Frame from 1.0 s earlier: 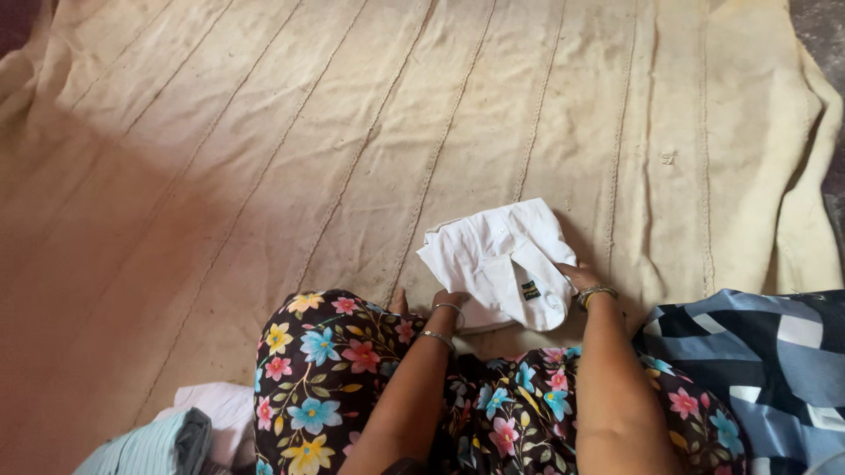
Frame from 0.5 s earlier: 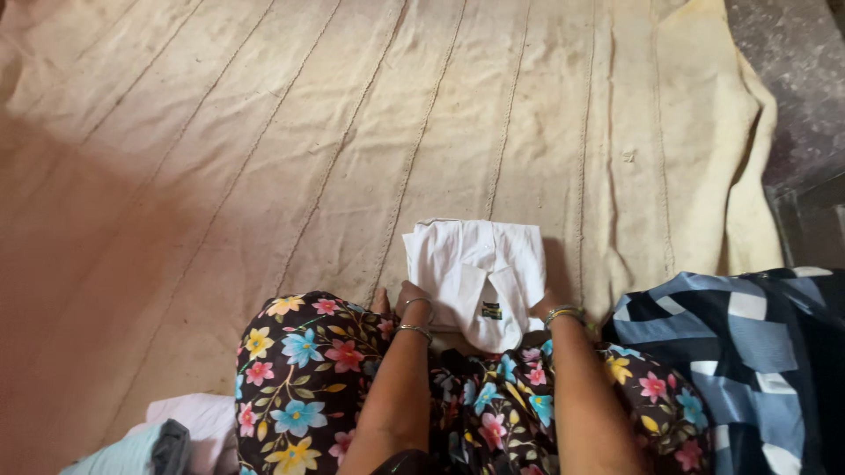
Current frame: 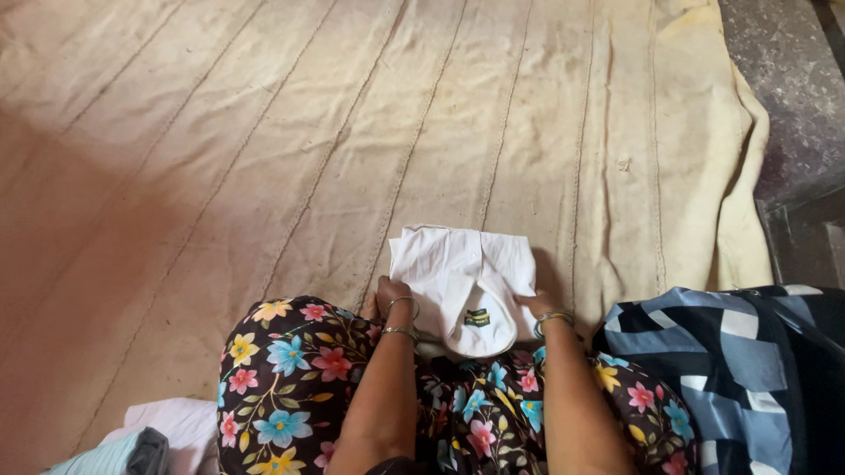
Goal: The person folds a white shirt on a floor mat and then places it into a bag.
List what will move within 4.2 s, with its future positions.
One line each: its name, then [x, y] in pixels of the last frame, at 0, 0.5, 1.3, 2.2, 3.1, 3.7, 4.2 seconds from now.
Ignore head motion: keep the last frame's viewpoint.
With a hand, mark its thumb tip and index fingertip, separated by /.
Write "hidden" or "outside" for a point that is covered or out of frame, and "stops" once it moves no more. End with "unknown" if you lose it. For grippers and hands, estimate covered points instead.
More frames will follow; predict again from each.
white collared shirt: [463, 286] [465, 286] [470, 288] [470, 290] [508, 265] outside outside
left hand: [399, 278]/[393, 280] [475, 295]/[455, 261] [445, 287]/[399, 270] [453, 296]/[422, 296] [478, 303]/[468, 284] [830, 463]/[841, 432] [774, 437]/[779, 409]
right hand: [510, 286]/[521, 290] [478, 283]/[495, 254] [507, 286]/[541, 280] [492, 305]/[503, 306] [525, 313]/[533, 301] outside outside

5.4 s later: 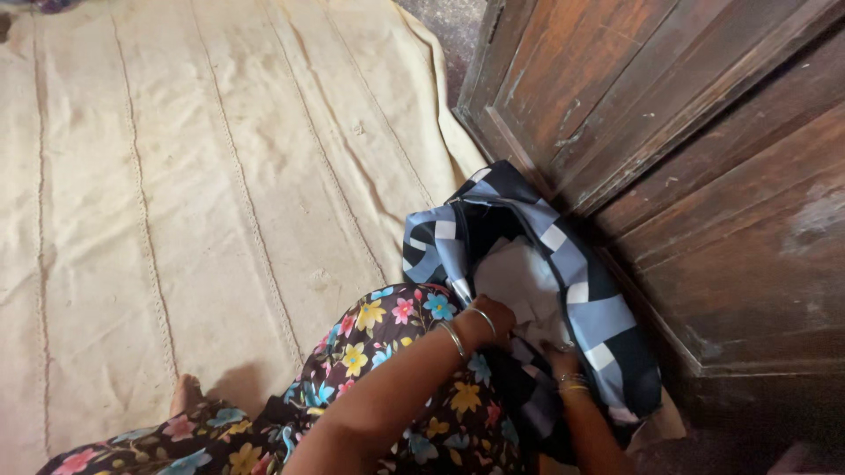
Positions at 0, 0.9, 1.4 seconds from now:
white collared shirt: [522, 290] [523, 290] [519, 307]
blue and black checkered bag: [535, 303] [535, 302] [515, 302]
left hand: [510, 349]/[499, 332] [518, 335]/[500, 330] [454, 334]/[454, 318]
right hand: [531, 359]/[552, 333] [518, 337]/[540, 302] [445, 359]/[457, 319]

